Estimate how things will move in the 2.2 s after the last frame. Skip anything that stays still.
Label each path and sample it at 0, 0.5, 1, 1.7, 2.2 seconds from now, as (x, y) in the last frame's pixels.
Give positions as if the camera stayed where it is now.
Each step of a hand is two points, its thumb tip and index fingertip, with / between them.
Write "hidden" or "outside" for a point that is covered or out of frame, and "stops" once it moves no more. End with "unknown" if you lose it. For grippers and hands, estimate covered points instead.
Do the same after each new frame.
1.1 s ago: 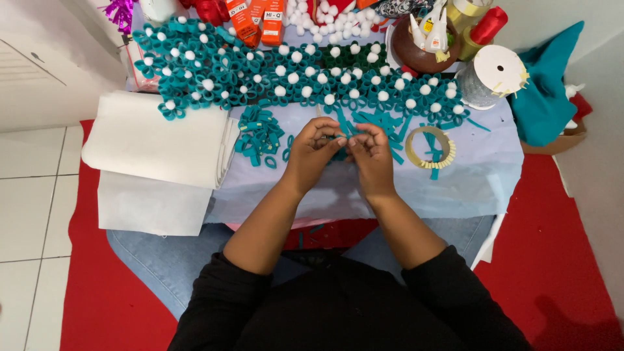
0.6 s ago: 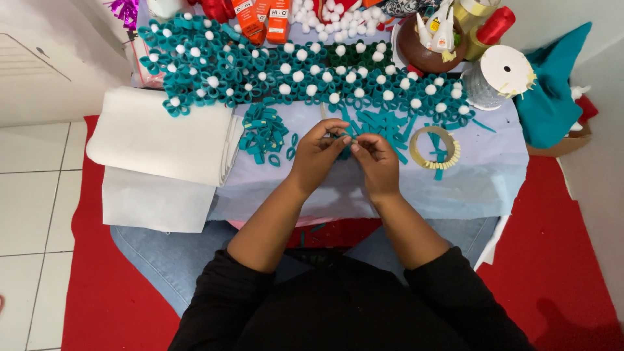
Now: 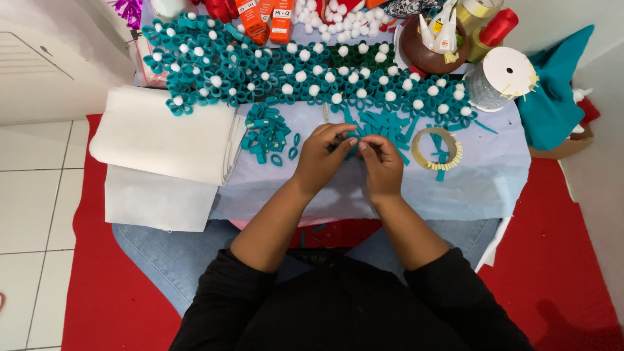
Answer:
left hand: (354, 139)/(356, 127) (357, 144)/(357, 131) (355, 141)/(358, 137) stops

